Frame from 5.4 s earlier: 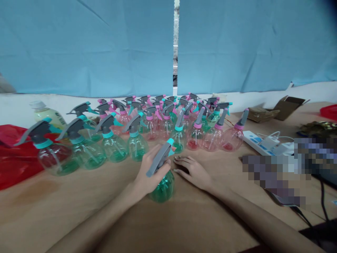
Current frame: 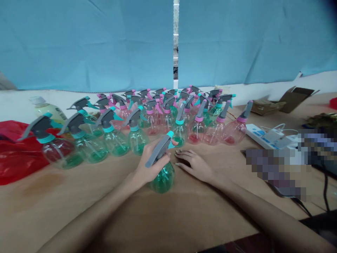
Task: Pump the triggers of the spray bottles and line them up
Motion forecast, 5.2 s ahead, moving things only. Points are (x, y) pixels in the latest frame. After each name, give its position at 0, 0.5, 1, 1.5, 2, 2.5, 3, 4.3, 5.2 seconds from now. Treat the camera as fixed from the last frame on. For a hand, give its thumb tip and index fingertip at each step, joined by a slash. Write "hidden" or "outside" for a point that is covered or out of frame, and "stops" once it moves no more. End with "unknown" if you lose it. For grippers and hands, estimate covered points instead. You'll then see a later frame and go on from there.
green spray bottle with grey and teal trigger: (162, 169) (161, 169) (162, 165) (160, 166) (159, 147) (156, 136) (157, 130) stops
green spray bottle with grey and teal trigger: (179, 128) (179, 128) (179, 128) (179, 128) (179, 128) (179, 128) (179, 128) (180, 133) (150, 172)
left hand: (168, 156)/(175, 145) (167, 155)/(175, 151) (167, 152)/(173, 141) (168, 149)/(171, 142) (156, 154)/(151, 150) (169, 169)/(164, 176) (170, 165)/(164, 171) (168, 149)/(171, 152) (164, 156)/(163, 138)
right hand: (178, 165)/(173, 156) (178, 165)/(174, 156) (178, 165)/(174, 157) (173, 183)/(169, 159) (161, 160)/(166, 143) (156, 145)/(163, 130) (170, 136)/(173, 133) (177, 132)/(184, 129) (140, 186)/(157, 156)

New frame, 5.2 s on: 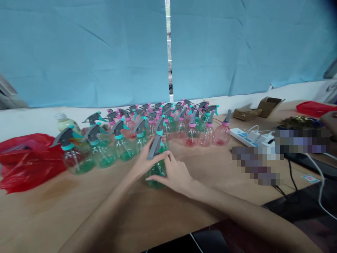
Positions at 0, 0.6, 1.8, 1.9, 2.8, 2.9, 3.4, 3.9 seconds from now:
green spray bottle with grey and teal trigger: (157, 166) (162, 164) (166, 160) (166, 160) (166, 159) (167, 159) (166, 160) hidden
left hand: (167, 152)/(166, 139) (169, 151)/(173, 142) (173, 148)/(175, 146) (173, 148)/(176, 145) (173, 147)/(176, 142) (173, 148)/(176, 142) (172, 148)/(175, 145) unknown
right hand: (149, 178)/(161, 155) (182, 155)/(179, 153) (179, 158)/(177, 151) stops

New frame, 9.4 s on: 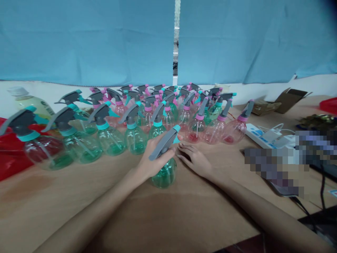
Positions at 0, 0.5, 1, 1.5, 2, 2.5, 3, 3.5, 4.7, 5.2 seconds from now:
green spray bottle with grey and teal trigger: (163, 163) (163, 163) (163, 164) (164, 164) (168, 160) (180, 147) (180, 131) (179, 127) stops
pink spray bottle with grey and pink trigger: (198, 124) (198, 124) (198, 124) (198, 124) (198, 124) (198, 124) (198, 124) (198, 124) (201, 130) (198, 155)
right hand: (180, 157)/(176, 149) (180, 157)/(177, 149) (180, 157)/(176, 149) (180, 157)/(176, 148) (176, 177)/(175, 152) (179, 161)/(186, 142) (177, 141)/(186, 126) (188, 137)/(191, 128) (197, 136)/(204, 125) (194, 171)/(199, 155)

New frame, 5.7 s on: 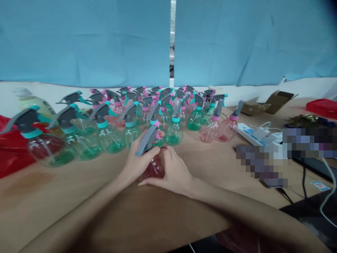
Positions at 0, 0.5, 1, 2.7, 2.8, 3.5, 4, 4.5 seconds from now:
pink spray bottle with grey and pink trigger: (152, 158) (145, 162) (144, 162) (146, 160) stops
left hand: (158, 147)/(163, 134) (153, 147)/(158, 140) (152, 148)/(158, 143) (155, 145)/(160, 136) (155, 145)/(160, 136) (154, 147)/(159, 139) (153, 148)/(156, 146) (154, 145)/(159, 137)
right hand: (144, 183)/(155, 153) (169, 159)/(166, 157) (166, 163)/(162, 157) stops

